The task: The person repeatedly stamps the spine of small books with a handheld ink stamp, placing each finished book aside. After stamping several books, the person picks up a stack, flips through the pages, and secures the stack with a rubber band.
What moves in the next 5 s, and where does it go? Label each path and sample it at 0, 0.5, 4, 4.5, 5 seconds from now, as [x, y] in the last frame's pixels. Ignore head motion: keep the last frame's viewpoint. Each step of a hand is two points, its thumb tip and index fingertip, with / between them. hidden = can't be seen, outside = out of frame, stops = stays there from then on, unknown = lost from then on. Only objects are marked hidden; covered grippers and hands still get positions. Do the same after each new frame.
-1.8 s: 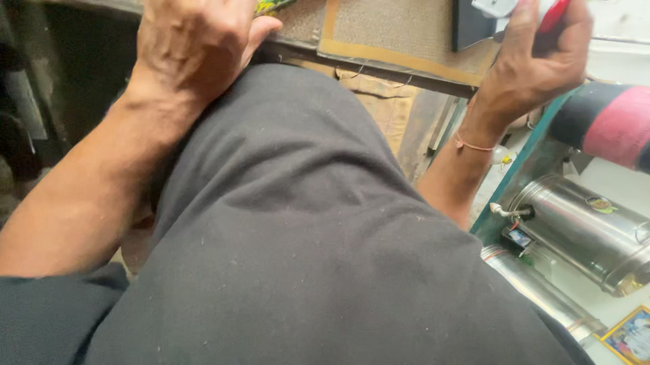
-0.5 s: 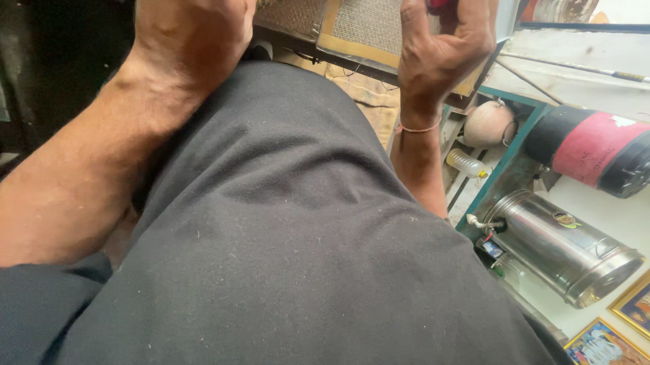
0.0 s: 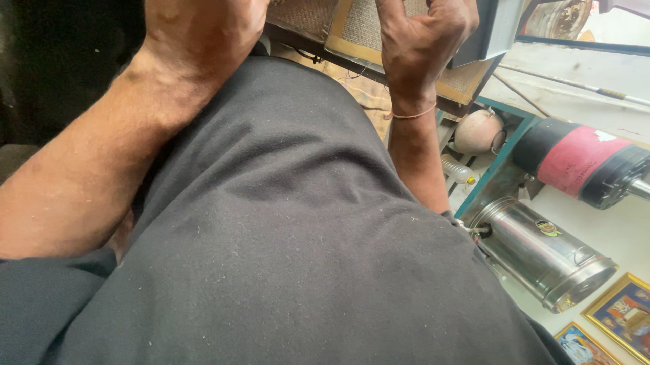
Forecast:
white stamp with red handle: [484, 10] [526, 4] hidden [464, 29] [499, 54]
right hand: outside/[416, 12] outside unknown

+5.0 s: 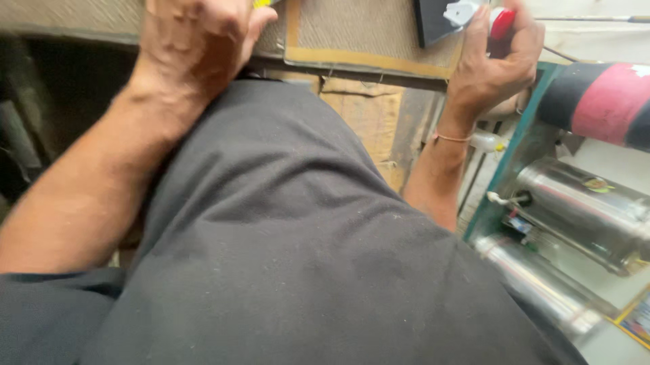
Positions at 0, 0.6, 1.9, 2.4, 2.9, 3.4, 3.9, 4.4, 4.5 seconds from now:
white stamp with red handle: [477, 16] [444, 9] outside outside outside [378, 10] [376, 1] stops
left hand: [262, 28]/[241, 2] [258, 27]/outside outside outside outside outside outside outside outside
right hand: [483, 12]/[504, 4] [445, 5]/outside outside outside outside [374, 38]/[390, 25] outside outside outside

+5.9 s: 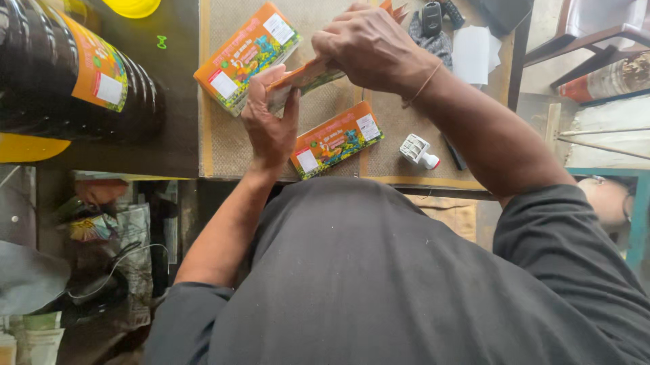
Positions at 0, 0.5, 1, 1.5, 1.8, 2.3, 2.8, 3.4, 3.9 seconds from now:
thin bunch of orange booklets: [310, 74] [328, 88] [339, 67] [335, 82] [326, 87] [317, 83] [320, 86] [324, 90] [318, 84]
left hand: [296, 88]/[279, 69] [317, 96]/[287, 56] [314, 96]/[304, 72] [322, 95]/[285, 47] [315, 92]/[308, 77] [305, 93]/[280, 58] [290, 73]/[279, 79] [284, 78]/[286, 79] [281, 81]/[286, 91]
right hand: [325, 65]/[332, 55] [343, 92]/[341, 49] unknown

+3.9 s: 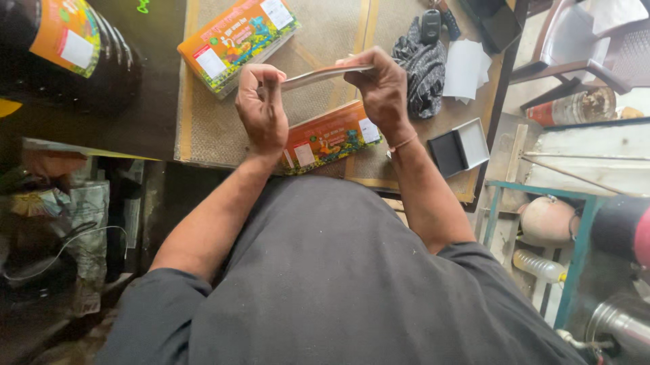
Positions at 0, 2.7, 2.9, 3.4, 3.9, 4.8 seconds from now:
thick stack of orange booklets: [239, 41] hidden [254, 27] [269, 58] [272, 65] [276, 65]
right hand: [342, 70]/[345, 64] outside [233, 12]/outside [279, 65]/[271, 13] [271, 81]/outside [287, 97]/outside

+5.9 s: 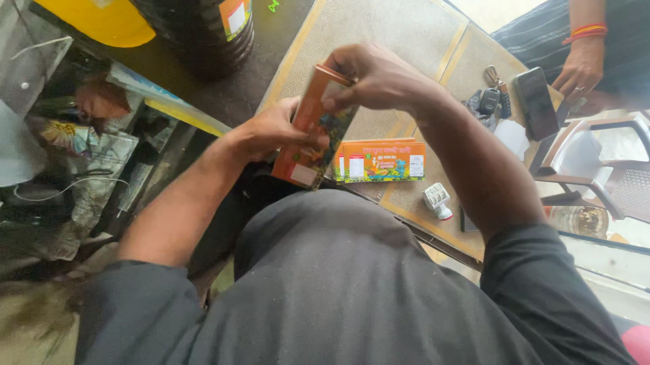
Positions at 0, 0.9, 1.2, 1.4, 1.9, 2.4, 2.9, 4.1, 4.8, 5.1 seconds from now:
thick stack of orange booklets: [315, 127] [264, 127] [289, 135] [304, 138] [340, 120] [358, 118] [343, 122] [334, 126] [324, 128] [331, 126]
green rubber band: [273, 5] [315, 83] [326, 104] [333, 117] [380, 102] [404, 100] [384, 110] hidden [373, 117] [381, 116]
left hand: [320, 143]/[325, 118] [250, 118]/[274, 93] [277, 125]/[297, 113] [293, 131]/[314, 126] [330, 117]/[361, 104] [351, 117]/[381, 104] [336, 119]/[358, 113] [329, 122]/[348, 117] [317, 125]/[335, 124] [325, 125]/[343, 121]
right hand: [329, 106]/[330, 82] [285, 51]/[291, 53] [316, 107]/[319, 108] [344, 112]/[342, 118] [390, 102]/[386, 99] [405, 106]/[406, 103] [385, 117]/[385, 113] [366, 120]/[370, 121] [369, 126]/[373, 124] [372, 125]/[375, 123]

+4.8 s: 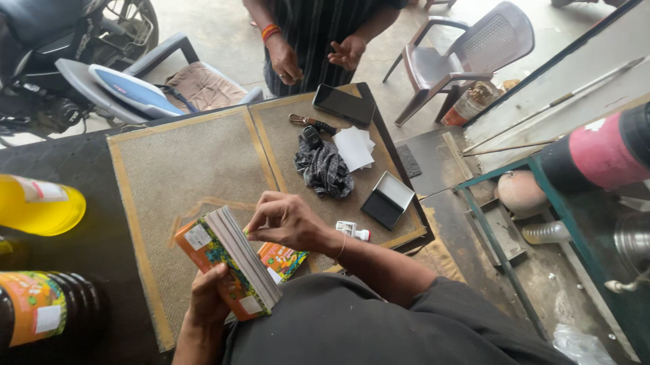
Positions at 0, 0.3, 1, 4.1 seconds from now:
thick stack of orange booklets: [229, 264] [230, 259] [230, 261] [173, 251]
green rubber band: [246, 232] [250, 225] hidden [171, 244]
left hand: [222, 266]/[237, 246] [226, 263]/[239, 241] [224, 265]/[239, 240] [262, 242]/[237, 219]
right hand: [250, 239]/[253, 233] [253, 236]/[254, 231] [256, 236]/[260, 232] [332, 166]/[336, 131]

